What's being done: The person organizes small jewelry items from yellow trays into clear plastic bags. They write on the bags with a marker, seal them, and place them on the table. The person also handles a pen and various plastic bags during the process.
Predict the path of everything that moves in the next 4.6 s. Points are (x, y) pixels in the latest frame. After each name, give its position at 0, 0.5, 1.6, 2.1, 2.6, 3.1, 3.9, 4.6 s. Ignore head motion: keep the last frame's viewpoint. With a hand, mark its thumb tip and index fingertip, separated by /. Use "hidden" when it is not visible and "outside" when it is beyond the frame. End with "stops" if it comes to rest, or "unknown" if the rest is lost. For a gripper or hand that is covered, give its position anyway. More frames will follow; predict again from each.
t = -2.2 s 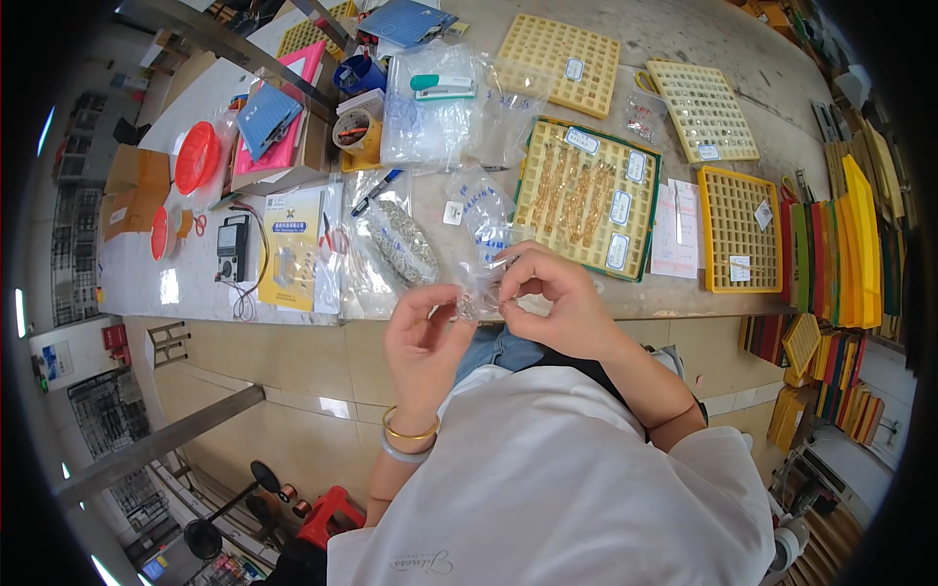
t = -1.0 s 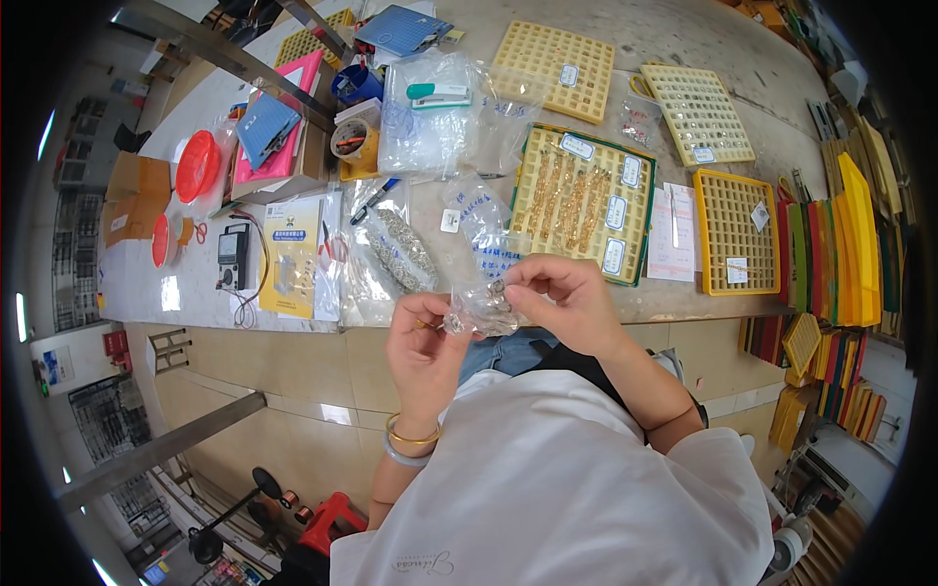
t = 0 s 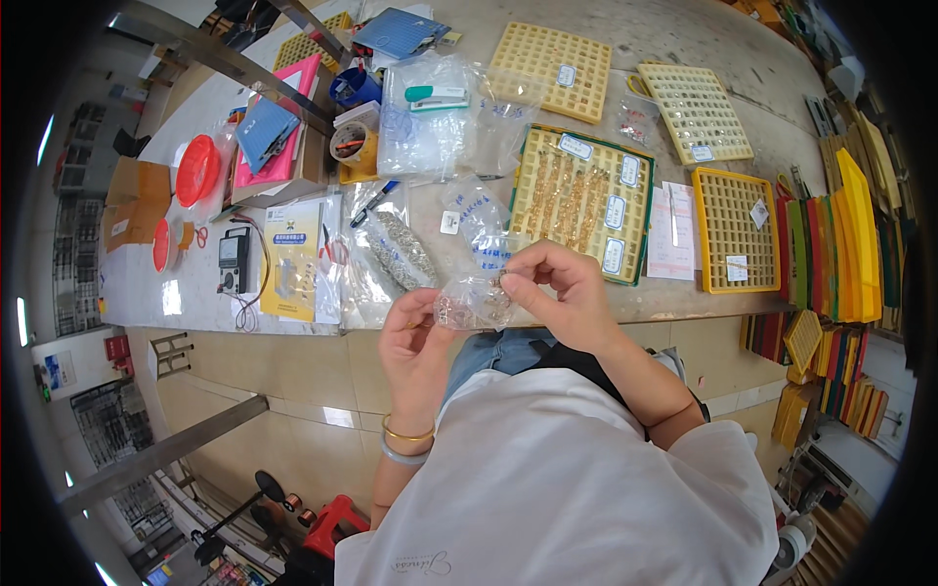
small clear bag of jewelry: (472, 302) (474, 302) (525, 302) (556, 295) (523, 253) (506, 253) (520, 302) hidden
small zip bag with blue writing: (482, 226) (482, 226) (482, 226) (485, 227) (482, 272) (462, 287) (475, 330) (483, 329)
left hand: (451, 317)/(435, 289) (447, 318)/(437, 302) (478, 318)/(485, 315) (470, 214)/(471, 214) (476, 295)/(478, 293) (463, 312)/(461, 306) (468, 315)/(470, 311) (479, 305)/(479, 294)
right hand: (507, 285)/(506, 274) (510, 285)/(509, 275) (525, 305)/(518, 295) (557, 287)/(558, 275) (531, 263)/(511, 236) (518, 265)/(501, 231) (511, 317)/(498, 295) (509, 300)/(505, 296)

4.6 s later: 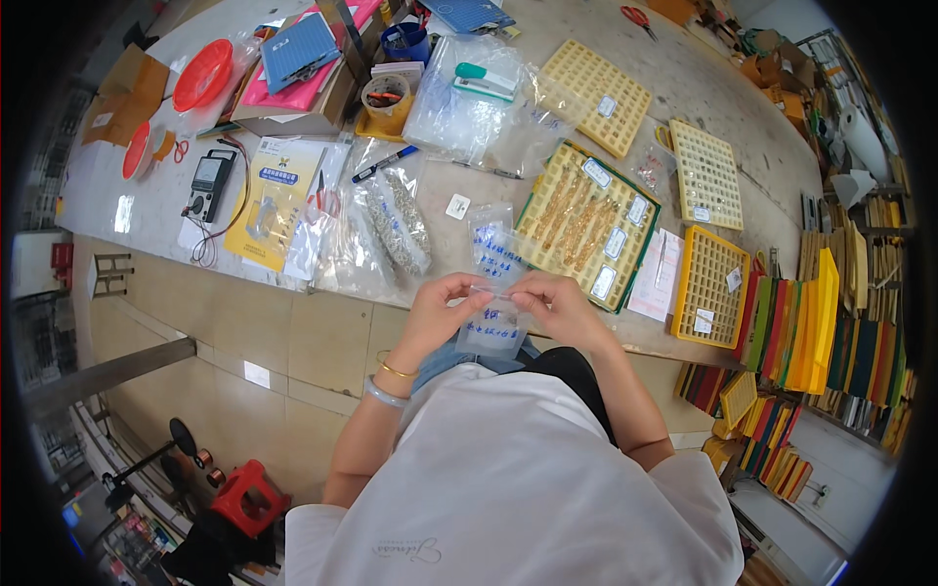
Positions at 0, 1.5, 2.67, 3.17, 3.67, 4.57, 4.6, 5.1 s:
small zip bag with blue writing: (492, 322) (492, 345) (490, 252) (491, 240) stops
clear bag of silver pieces with white padding: (362, 239) (362, 239) (360, 239) (352, 256) (331, 258) (373, 285) (373, 285) (443, 300)
left hand: (486, 297)/(486, 286) (479, 347)/(480, 340) (389, 259)/(368, 249) (363, 282)/(361, 276) (346, 292)/(346, 276) (353, 299)/(383, 261) (353, 297)/(383, 259) (430, 323)/(435, 293)
right hand: (517, 299)/(513, 294) (508, 351)/(517, 347) (514, 270)/(512, 262) (414, 250)/(427, 238) (418, 245)/(427, 246) (436, 267)/(428, 240) (440, 265)/(432, 240) (468, 264)/(462, 278)

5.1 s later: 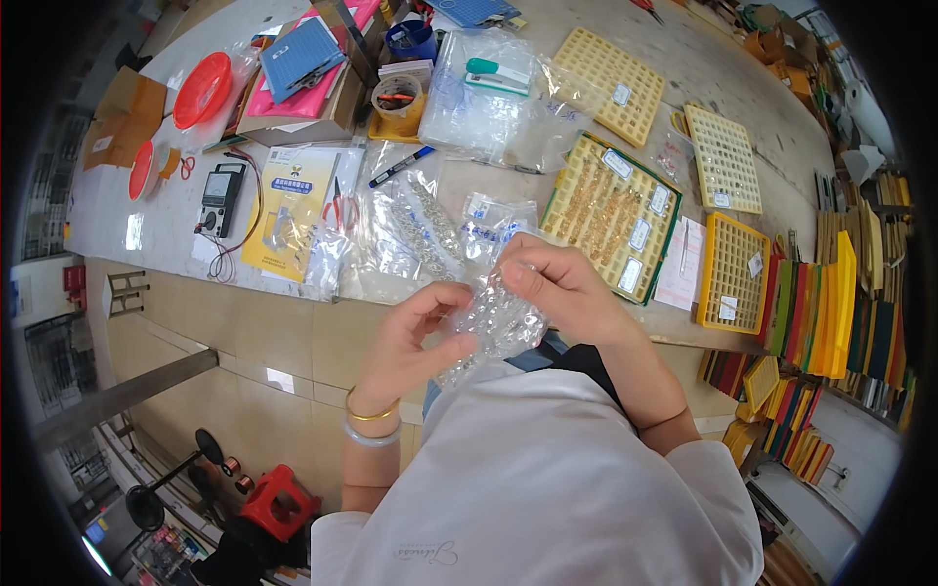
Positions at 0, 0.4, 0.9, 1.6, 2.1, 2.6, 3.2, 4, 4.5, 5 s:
small zip bag with blue writing: (517, 234) hidden hidden hidden (520, 254) stops
clear bag of silver pieces with white padding: (490, 322) (493, 325) (499, 322) (500, 322) (429, 326) (428, 298) (431, 325) (450, 313) (440, 303) (441, 314)
left hand: (469, 337)/(471, 305) (452, 313)/(468, 314) (463, 308)/(490, 292) (493, 346)/(481, 301) (428, 308)/(428, 300) (421, 295)/(423, 275) (404, 319)/(401, 294) (465, 319)/(470, 305) (467, 332)/(463, 315) (469, 343)/(461, 325)
right hand: (506, 276)/(499, 288) (529, 284)/(513, 259) (506, 305)/(523, 252) (502, 323)/(511, 259) (543, 300)/(539, 287) (542, 298)/(536, 293) (447, 327)/(447, 308) (492, 306)/(492, 301) (487, 331)/(489, 323) (489, 337)/(494, 329)

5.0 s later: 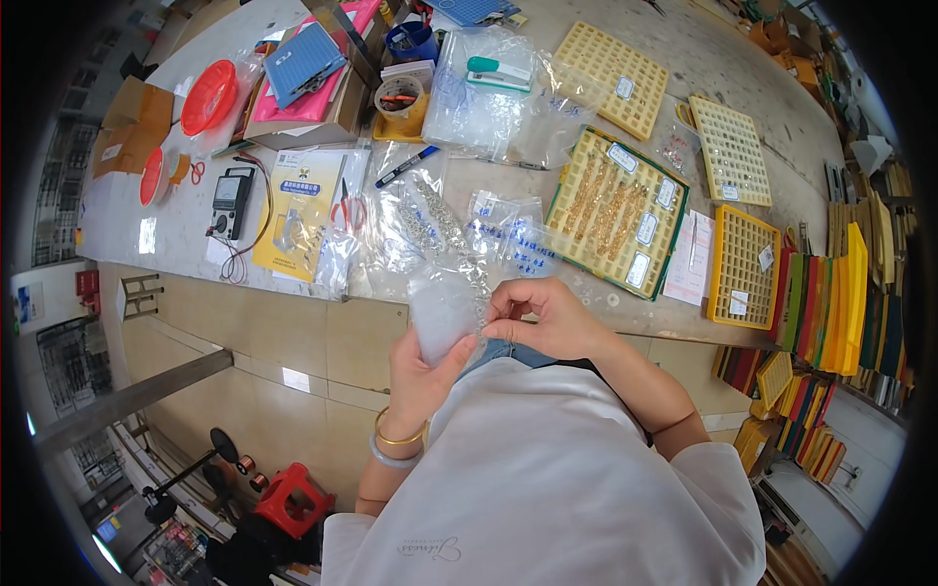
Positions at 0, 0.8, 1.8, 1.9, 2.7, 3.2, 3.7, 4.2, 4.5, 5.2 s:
clear bag of silver pieces with white padding: (444, 311) (530, 284) (479, 294) (443, 291) (375, 260) stops
large clear bag with blue writing: (318, 246) (319, 252) (388, 235) stops
left hand: (469, 340)/(462, 322) (349, 287)/(316, 267) (385, 284)/(389, 262) (382, 286)/(384, 265) (445, 256)/(448, 258) (452, 271)/(455, 275) (450, 262)/(452, 269) (432, 290)/(439, 293) (427, 278)/(434, 279) (434, 270)/(442, 282)
right hand: (489, 333)/(494, 325) (523, 251)/(514, 257) (478, 273)/(476, 272) (439, 270)/(438, 266) (462, 254)/(468, 258) (462, 260)/(464, 267) (461, 262)/(467, 266) (457, 260)/(464, 263) (446, 279)/(442, 271) (444, 275)/(447, 273)

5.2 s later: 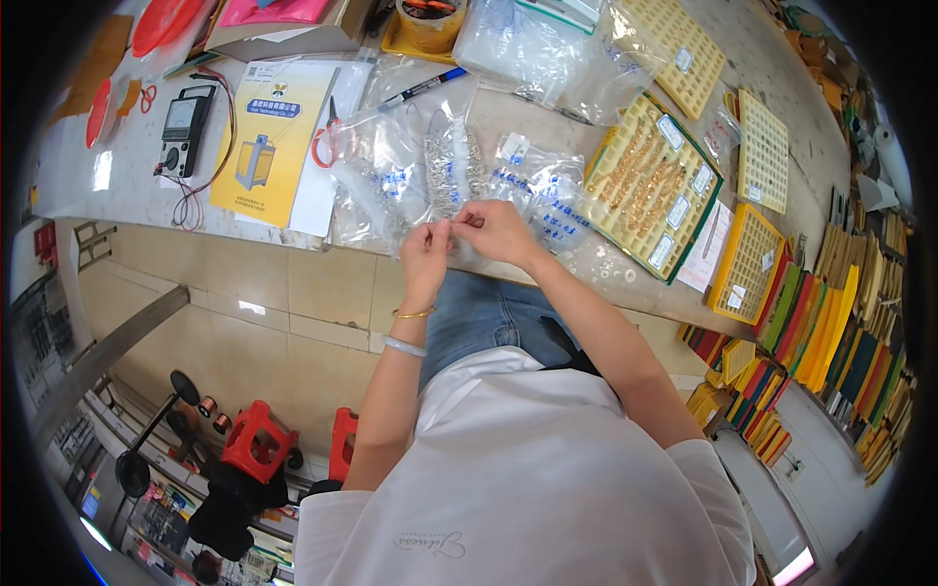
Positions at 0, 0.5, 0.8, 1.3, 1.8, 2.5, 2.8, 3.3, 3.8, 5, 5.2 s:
bundle of silver chains on clear plastic: (454, 170) (454, 169) (453, 168) (454, 171) (454, 171) (454, 171) (454, 170) (458, 180) (462, 180) (472, 181) (472, 181)
single thin silver chain: hidden hidden hidden hidden hidden (448, 228) (453, 227) (482, 209) (551, 234) stops
left hand: (444, 221)/(451, 235) (442, 225)/(452, 238) (437, 225)/(443, 239) (439, 230)/(435, 231) (439, 228)/(437, 217) (441, 223)/(443, 220) (442, 218)/(449, 225) (450, 218)/(452, 224) (451, 219)/(452, 215) (488, 231)/(492, 254) (488, 230)/(489, 245)
right hand: (457, 229)/(459, 225) (450, 230)/(459, 225) (449, 224)/(454, 217) (454, 229)/(452, 220) (457, 222)/(459, 218) (455, 237)/(460, 228) (464, 238)/(469, 228) (507, 204)/(503, 205) (567, 210)/(561, 213) (606, 204)/(605, 236) (610, 214)/(611, 240)

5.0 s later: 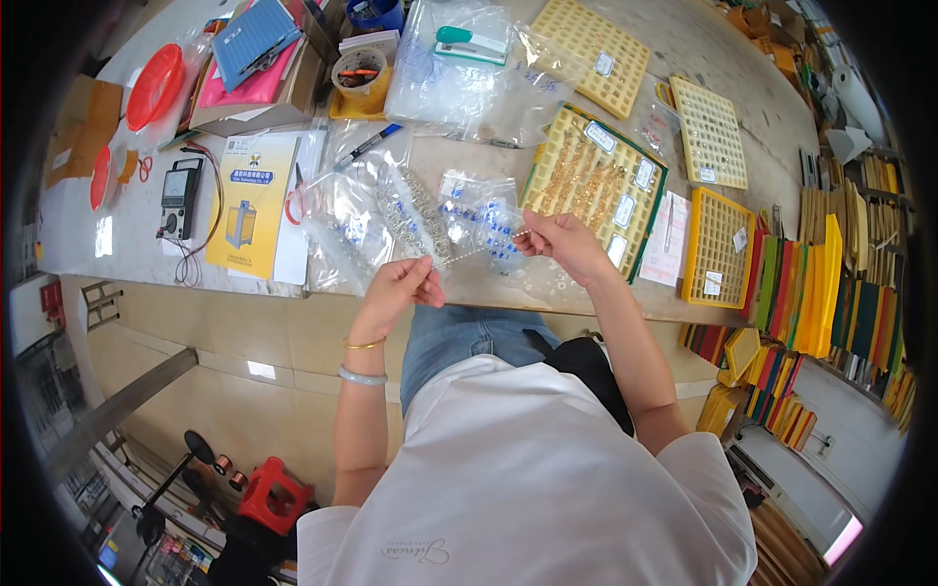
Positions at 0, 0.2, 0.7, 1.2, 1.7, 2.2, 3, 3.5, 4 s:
clear bag of silver pieces with white padding: (339, 252) (339, 252) (339, 252) (339, 252) (339, 252) (339, 252) (347, 247) (378, 218) (370, 231)
single thin silver chain: (478, 251) (480, 249) (501, 283) (504, 305) (365, 322) hidden hidden hidden hidden
left hand: (427, 258)/(436, 279) (429, 257)/(434, 272) (489, 263)/(502, 264) (508, 293)/(514, 294) (358, 305)/(366, 313) (354, 280)/(349, 279) (339, 260)/(342, 275) (364, 228)/(375, 217) (355, 254)/(341, 246)
right hand: (528, 214)/(535, 244) (535, 223)/(541, 247) (527, 286)/(528, 288) (622, 291)/(619, 292) (640, 267)/(638, 270) (647, 258)/(645, 264) (644, 270)/(640, 274) (637, 271)/(634, 275) (623, 274)/(620, 277)

